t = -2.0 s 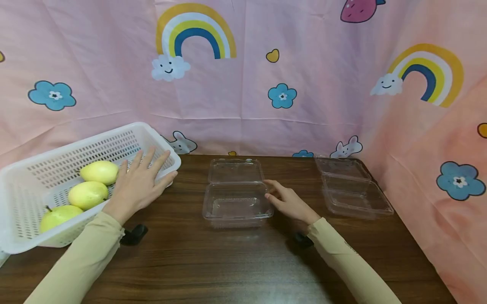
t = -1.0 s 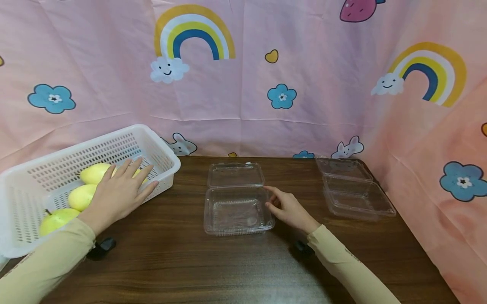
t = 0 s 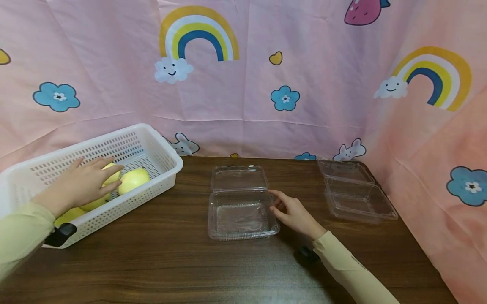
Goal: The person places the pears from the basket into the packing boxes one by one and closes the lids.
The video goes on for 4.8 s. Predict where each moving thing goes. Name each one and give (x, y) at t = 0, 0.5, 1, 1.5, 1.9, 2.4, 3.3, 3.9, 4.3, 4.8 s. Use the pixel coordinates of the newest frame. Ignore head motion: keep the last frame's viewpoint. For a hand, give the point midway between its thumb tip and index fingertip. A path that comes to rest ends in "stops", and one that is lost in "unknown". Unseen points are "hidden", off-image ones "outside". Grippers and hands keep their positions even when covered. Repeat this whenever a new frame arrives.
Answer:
yellow pear: (134, 181) (134, 181) (134, 181) (134, 181) (134, 181) (136, 178) (128, 170) (128, 168) (124, 165) (132, 159)
left hand: (116, 175) (116, 172) (122, 169) (128, 170) (131, 174) (139, 177) (130, 165) (129, 165) (127, 160) (136, 154)

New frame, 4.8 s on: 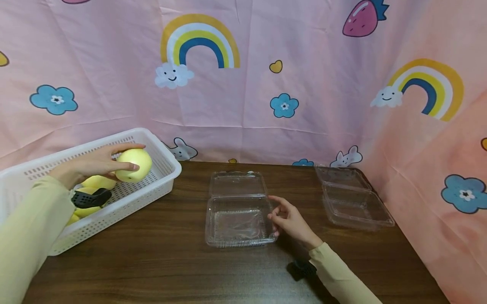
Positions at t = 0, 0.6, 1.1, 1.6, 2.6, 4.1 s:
yellow pear: (133, 165) (147, 165) (162, 170) (174, 177) (198, 192) (227, 210)
left hand: (135, 158) (147, 158) (163, 164) (175, 171) (198, 186) (228, 206)

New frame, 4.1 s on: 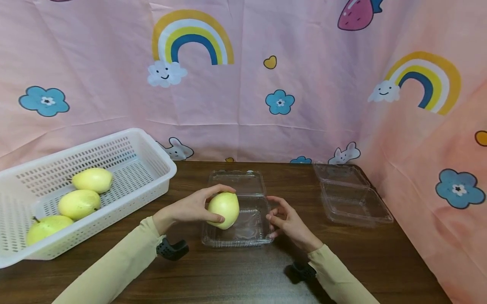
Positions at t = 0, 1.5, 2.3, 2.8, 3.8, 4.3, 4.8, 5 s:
yellow pear: (223, 210) (243, 222) (250, 223) stops
left hand: (224, 205) (242, 214) (248, 218) (244, 216) (235, 212) (228, 208) (217, 204) (211, 201)

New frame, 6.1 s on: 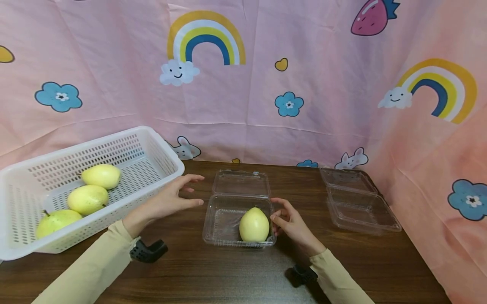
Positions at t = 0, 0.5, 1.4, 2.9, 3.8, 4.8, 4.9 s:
left hand: (197, 189) (189, 181) (179, 167) unknown

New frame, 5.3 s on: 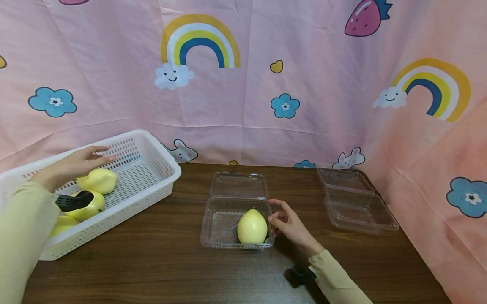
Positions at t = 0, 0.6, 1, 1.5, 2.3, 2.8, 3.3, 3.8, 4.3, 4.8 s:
yellow pear: (97, 181) (97, 181) (97, 181) (102, 181) (113, 184) (117, 182) (121, 183) (122, 181) (127, 173) (129, 170)
left hand: (103, 153) (87, 159) (80, 165) (97, 168) (115, 172) (124, 176) (126, 179) (126, 178) (131, 170) (132, 168)

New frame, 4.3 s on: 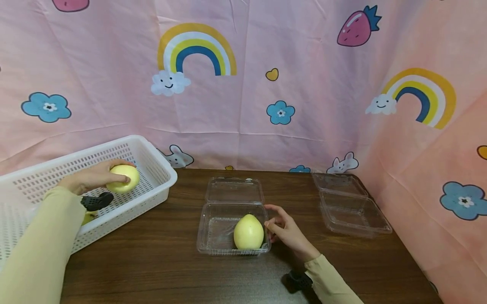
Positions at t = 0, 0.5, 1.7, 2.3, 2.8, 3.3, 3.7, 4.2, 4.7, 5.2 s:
yellow pear: (123, 178) (125, 176) (140, 171) (148, 172) (155, 172) (160, 171) (166, 171) (173, 174) (179, 181) (188, 190)
left hand: (126, 175) (128, 173) (141, 168) (149, 169) (157, 170) (161, 171) (168, 172) (174, 175) (181, 181) (190, 191)

